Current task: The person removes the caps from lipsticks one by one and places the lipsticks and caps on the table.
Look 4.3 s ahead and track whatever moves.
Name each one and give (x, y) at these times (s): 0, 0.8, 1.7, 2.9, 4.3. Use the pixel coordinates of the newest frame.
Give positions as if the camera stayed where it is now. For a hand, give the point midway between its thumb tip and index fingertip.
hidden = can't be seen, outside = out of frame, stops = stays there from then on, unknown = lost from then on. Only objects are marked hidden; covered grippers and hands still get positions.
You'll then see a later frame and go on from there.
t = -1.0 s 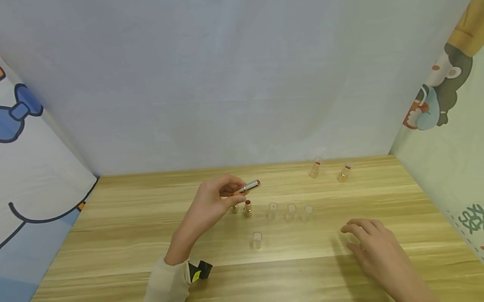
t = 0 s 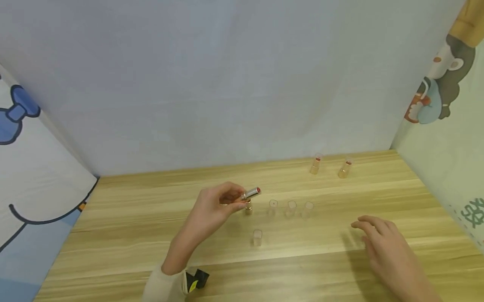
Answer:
red lipstick in gold tube: (250, 195) (228, 212) (229, 228) (230, 233) (231, 234)
red lipstick in gold tube: hidden (366, 241) (348, 221) hidden (264, 209)
left hand: (243, 198) (228, 214) (229, 228) (232, 233) (221, 213)
right hand: (348, 228) (356, 233) (340, 214) (292, 203) (262, 202)

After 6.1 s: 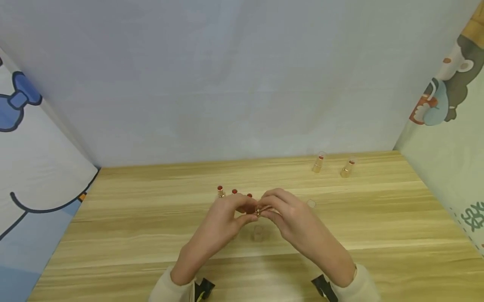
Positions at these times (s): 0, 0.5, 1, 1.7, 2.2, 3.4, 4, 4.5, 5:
red lipstick in gold tube: (259, 211) (260, 215) (260, 217) (260, 216) (256, 214) (255, 209) (249, 203) (247, 202) (244, 199)
clear lipstick cap: (266, 208) (267, 212) (268, 213) (267, 211) (265, 211) (271, 205) (289, 211) (285, 226) hidden
left hand: (256, 210) (255, 215) (255, 216) (255, 215) (252, 213) (247, 210) (242, 204) (240, 203) (237, 201)
right hand: (256, 207) (257, 211) (259, 212) (258, 210) (255, 209) (264, 203) (278, 211) (277, 223) (276, 228)

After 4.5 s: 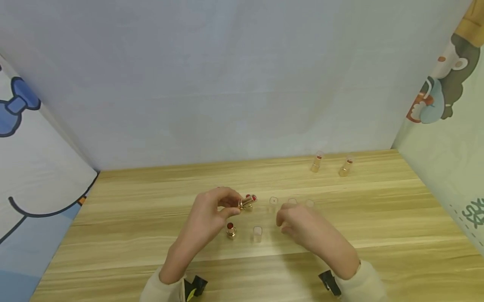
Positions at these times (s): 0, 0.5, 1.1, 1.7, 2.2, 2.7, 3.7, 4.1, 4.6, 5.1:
red lipstick in gold tube: (246, 202) (243, 200) (238, 198) (216, 209) (203, 223) (205, 229) stops
left hand: (239, 204) (236, 202) (233, 200) (214, 208) (204, 222) (205, 226) stops
right hand: (276, 223) (275, 228) (275, 228) (274, 230) (270, 227) (270, 206) (301, 163) (302, 163) (306, 160) (312, 159)

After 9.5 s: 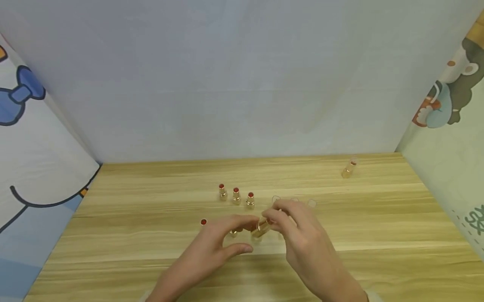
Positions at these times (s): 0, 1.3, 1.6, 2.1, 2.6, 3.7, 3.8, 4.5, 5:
red lipstick in gold tube: (261, 230) (252, 230) (252, 231) (250, 228) (244, 227) (242, 225) stops
clear lipstick cap: (268, 224) (263, 227) (264, 227) (270, 223) (284, 218) hidden hidden hidden hidden
left hand: (253, 231) (252, 230) (250, 231) (247, 230) (243, 229) stops
right hand: (262, 215) (252, 222) (253, 223) (258, 220) (271, 212) (300, 221) (300, 224) (294, 232) (294, 233)

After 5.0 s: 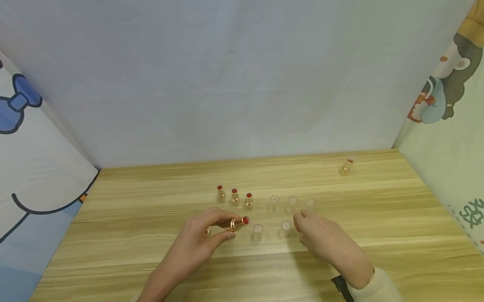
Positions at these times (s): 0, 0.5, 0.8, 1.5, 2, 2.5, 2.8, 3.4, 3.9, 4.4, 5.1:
red lipstick in gold tube: (238, 223) (215, 209) (205, 203) (197, 201) (194, 205) (195, 209) (195, 211) (196, 214) stops
left hand: (236, 225) (215, 210) (206, 206) (198, 203) (195, 206) (197, 210) (197, 212) (199, 214) stops
right hand: (293, 232) (293, 230) (293, 225) (307, 203) (322, 176) (325, 166) (326, 167) (330, 170) (334, 164) (337, 161) (339, 159)

